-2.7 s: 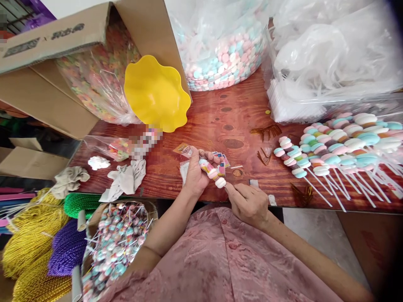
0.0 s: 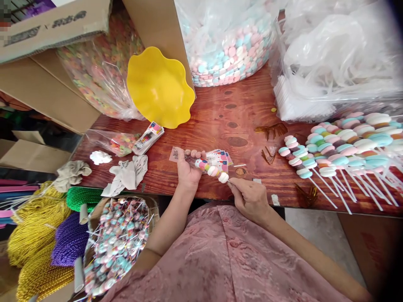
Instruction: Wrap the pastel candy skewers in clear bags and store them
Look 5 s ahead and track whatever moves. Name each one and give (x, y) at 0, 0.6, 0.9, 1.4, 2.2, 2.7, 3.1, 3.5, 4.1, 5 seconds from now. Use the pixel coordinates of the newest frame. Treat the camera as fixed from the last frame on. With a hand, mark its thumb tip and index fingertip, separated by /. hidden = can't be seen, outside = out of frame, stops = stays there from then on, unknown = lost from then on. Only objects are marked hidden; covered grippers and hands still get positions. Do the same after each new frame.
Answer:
pastel candy skewer with white end: (211, 169) (218, 170) (216, 170) (212, 174) (213, 171) (207, 166) (206, 165) (201, 162) (203, 159) (212, 161)
clear printed candy bag: (191, 160) (195, 159) (198, 162) (196, 162) (196, 161) (192, 156) (194, 156) (189, 157) (200, 156) (213, 162)
left hand: (178, 145)/(188, 157) (190, 143)/(198, 158) (189, 147)/(197, 157) (188, 146)/(197, 158) (192, 147)/(202, 158) (197, 146)/(205, 156) (199, 147)/(208, 160) (192, 145)/(200, 156) (217, 158)/(220, 163) (223, 174)/(219, 166)
right hand: (230, 186)/(226, 185) (241, 182)/(234, 177) (239, 184)/(231, 179) (234, 189)/(227, 184) (231, 186)/(227, 186) (225, 179)/(220, 182) (223, 179)/(220, 181) (225, 179)/(221, 177) (226, 174)/(220, 174) (249, 167)/(241, 169)

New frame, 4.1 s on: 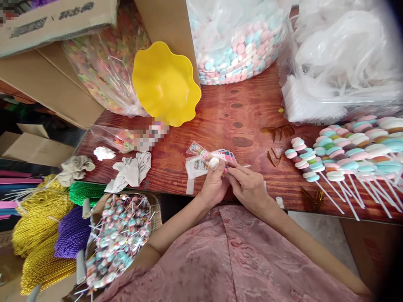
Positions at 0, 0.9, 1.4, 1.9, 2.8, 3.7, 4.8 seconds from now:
pastel candy skewer with white end: (208, 159) (217, 161) (217, 186) (219, 196) (220, 203) (214, 182) (224, 185)
clear printed candy bag: (205, 156) (218, 162) (217, 186) (219, 194) (220, 203) (214, 182) (224, 185)
left hand: (222, 158)/(224, 163) (229, 175)/(225, 167) (231, 159)/(231, 170) (233, 180)/(233, 183) (243, 200)/(234, 205) (225, 168)/(222, 174) (234, 175)/(235, 183)
right hand: (230, 175)/(224, 175) (254, 168)/(246, 170) (233, 163)/(233, 170) (238, 170)/(227, 162) (248, 196)/(242, 200) (289, 146)/(283, 148) (237, 172)/(230, 170)

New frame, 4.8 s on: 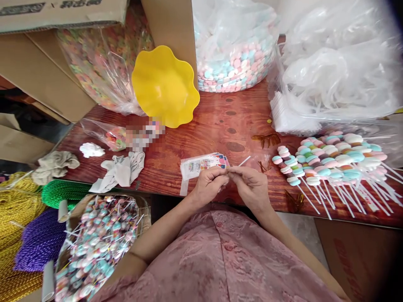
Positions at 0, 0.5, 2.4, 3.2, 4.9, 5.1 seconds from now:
pastel candy skewer with white end: (218, 186) (214, 187) (211, 164) (56, 300) hidden hidden
clear printed candy bag: (218, 186) (214, 187) (211, 164) (56, 300) hidden hidden
gold twist tie: (226, 172) (218, 169) (210, 192) hidden hidden hidden
pastel candy skewer with blue end: hidden hidden hidden hidden (310, 151) (269, 159)
clear printed candy bag: hidden hidden hidden (197, 171) (204, 160) (205, 160)
left hand: (228, 176)/(229, 184) (226, 173)/(222, 178) (219, 180)/(225, 176) (91, 274)/(88, 274) (210, 168)/(211, 169) (208, 166)/(208, 170)
right hand: (231, 174)/(224, 172) (228, 177)/(230, 177) (215, 182)/(216, 189) (192, 200)/(191, 196) (320, 191)/(315, 178) (291, 185)/(286, 180)

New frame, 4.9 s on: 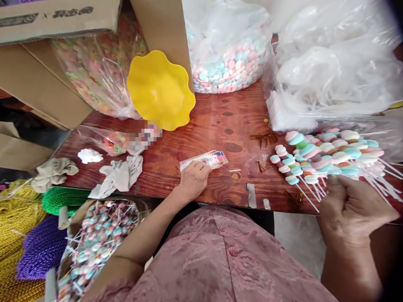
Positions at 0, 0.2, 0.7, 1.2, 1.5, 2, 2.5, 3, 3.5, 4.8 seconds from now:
pastel candy skewer with blue end: (309, 150) (267, 159) (245, 173) (237, 177) (229, 178) (227, 178) (224, 178) (218, 179) hidden (216, 187)
clear printed candy bag: (203, 162) (204, 162) (204, 167) (202, 172) (205, 173) (206, 174) (211, 177) (214, 178) hidden (216, 185)
left hand: (209, 170)/(210, 170) (207, 167)/(207, 172) (208, 171)/(209, 173) (212, 174)/(212, 174) (216, 175)/(214, 178) (216, 179)/(219, 170) (226, 188)/(214, 177) (219, 179)/(213, 179) (228, 185)/(229, 181) (222, 169)/(222, 177)
right hand: (320, 190)/(314, 177) (290, 184)/(285, 179) (270, 187)/(265, 185) (268, 188)/(262, 187) (265, 189)/(257, 189) (260, 186)/(251, 184) (263, 185)/(250, 186) (251, 188)/(242, 189) (230, 180)/(228, 183) (223, 167)/(220, 167)

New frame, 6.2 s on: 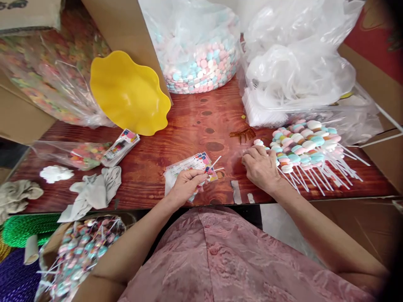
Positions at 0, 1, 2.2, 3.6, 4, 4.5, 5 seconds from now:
pastel candy skewer with blue end: (196, 188) (194, 185) (199, 184) (209, 175) (213, 179) (210, 185) (200, 187)
clear printed candy bag: (197, 186) (195, 184) (200, 183) (209, 175) (213, 179) (210, 185) (200, 187)
gold twist tie: hidden hidden (235, 154) (222, 159) (240, 161) (221, 166) (213, 173)
left hand: (211, 175)/(208, 181) (209, 172)/(207, 178) (211, 173)/(211, 180) (226, 162)/(221, 171) (228, 162)/(227, 170) (224, 168)/(225, 174) (212, 172)/(213, 177)
right hand: (248, 160)/(246, 164) (246, 161)/(244, 164) (236, 157)/(236, 154) (228, 166)/(227, 168) (245, 165)/(243, 168) (231, 171)/(222, 170) (218, 175)/(211, 168)

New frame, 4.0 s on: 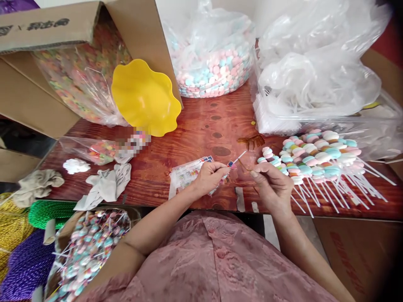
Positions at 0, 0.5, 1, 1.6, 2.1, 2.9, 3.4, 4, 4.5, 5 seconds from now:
pastel candy skewer with blue end: (217, 184) (215, 189) (204, 191) (210, 185) (195, 213) (211, 162) (182, 197) hidden hidden hidden
clear printed candy bag: (217, 184) (215, 189) (204, 191) (211, 184) (195, 213) (211, 164) (182, 197) hidden hidden hidden
gold twist tie: (246, 168) (227, 172) (218, 178) (224, 177) (219, 203) (210, 185) hidden hidden hidden hidden
left hand: (234, 168)/(233, 175) (230, 174)/(230, 180) (217, 177)/(218, 182) (223, 179)/(217, 190) (216, 220)/(214, 221) (214, 191)/(215, 192) (186, 203)/(190, 200) (149, 220)/(153, 217) (203, 181)/(205, 182) (201, 178)/(200, 182)
right hand: (251, 172)/(249, 176) (236, 177)/(227, 176) (223, 180)/(216, 172) (221, 183)/(226, 185) (228, 218)/(218, 218) (211, 186)/(215, 194) (184, 196)/(183, 200) (298, 179)/(297, 180) (291, 186)/(292, 185) (295, 183)/(293, 188)

